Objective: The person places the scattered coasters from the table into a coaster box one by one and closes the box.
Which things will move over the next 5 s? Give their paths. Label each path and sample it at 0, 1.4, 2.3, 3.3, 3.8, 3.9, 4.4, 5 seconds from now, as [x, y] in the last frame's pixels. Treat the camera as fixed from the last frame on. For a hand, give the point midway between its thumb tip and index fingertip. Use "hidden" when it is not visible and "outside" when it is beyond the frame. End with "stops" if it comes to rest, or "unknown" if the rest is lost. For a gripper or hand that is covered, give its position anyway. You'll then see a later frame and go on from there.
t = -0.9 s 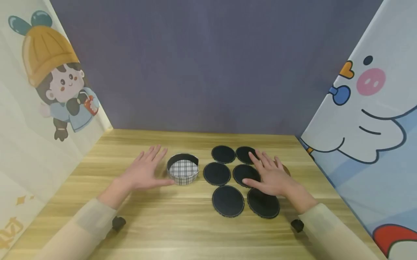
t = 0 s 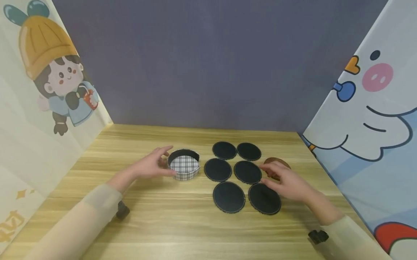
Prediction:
black round coaster: [265, 199] [264, 198] [265, 200] [266, 201] [263, 191] [261, 188] [248, 179] [231, 171]
right hand: [262, 175] [271, 198] [268, 203] [269, 204] [265, 193] [263, 190] [249, 181] [233, 171]

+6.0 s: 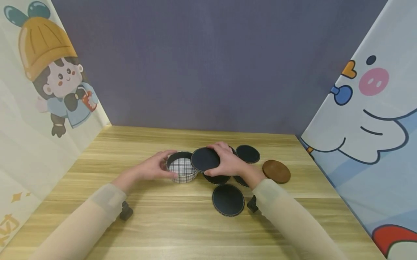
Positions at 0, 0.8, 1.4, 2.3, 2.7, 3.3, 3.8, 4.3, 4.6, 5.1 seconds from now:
black round coaster: [206, 160] [189, 159] [182, 163] [182, 163] [182, 164] [182, 167] stops
right hand: [207, 159] [190, 159] [185, 162] [183, 163] [183, 164] [185, 162] [204, 172] [229, 189] [244, 196] [238, 200]

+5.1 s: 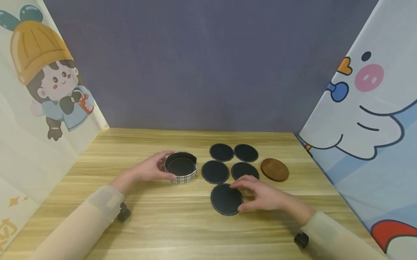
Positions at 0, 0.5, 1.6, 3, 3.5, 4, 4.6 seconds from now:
black round coaster: [227, 199] [227, 200] [224, 206] [226, 196] [227, 185] [224, 176] [219, 168]
right hand: [236, 199] [230, 205] [224, 208] [226, 197] [227, 186] [225, 175] [219, 167]

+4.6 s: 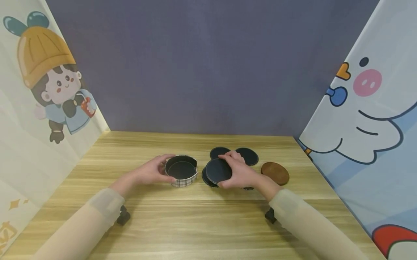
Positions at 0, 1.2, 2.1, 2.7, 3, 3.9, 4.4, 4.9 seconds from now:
black round coaster: [220, 171] [203, 166] [192, 162] [184, 163] [180, 166] [179, 167] [178, 167] [181, 170]
right hand: [220, 170] [203, 165] [193, 161] [185, 163] [182, 165] [179, 166] [179, 166] [183, 164]

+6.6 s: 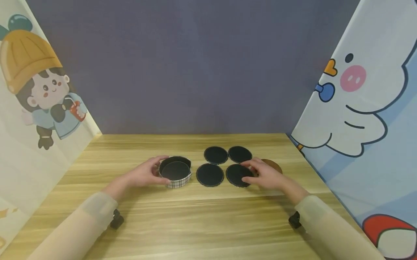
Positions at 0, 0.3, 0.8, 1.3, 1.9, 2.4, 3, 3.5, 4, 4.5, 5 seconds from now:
black round coaster: [240, 176] [240, 176] [240, 175] [240, 177] [239, 186] [238, 189] [237, 191] [235, 193] stops
right hand: [244, 173] [244, 175] [240, 179] [240, 182] [240, 193] [240, 195] [239, 198] stops

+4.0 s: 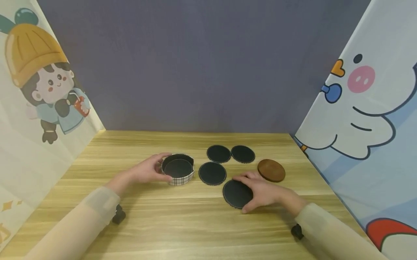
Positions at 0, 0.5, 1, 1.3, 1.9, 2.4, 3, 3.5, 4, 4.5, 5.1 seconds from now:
black round coaster: [238, 194] [238, 194] [239, 195] [239, 195] [238, 193] [233, 185] [219, 176] [209, 169] [201, 165] [195, 164] [187, 163]
right hand: [239, 196] [239, 196] [240, 197] [241, 197] [239, 194] [234, 185] [221, 176] [210, 169] [201, 165] [195, 163] [188, 162]

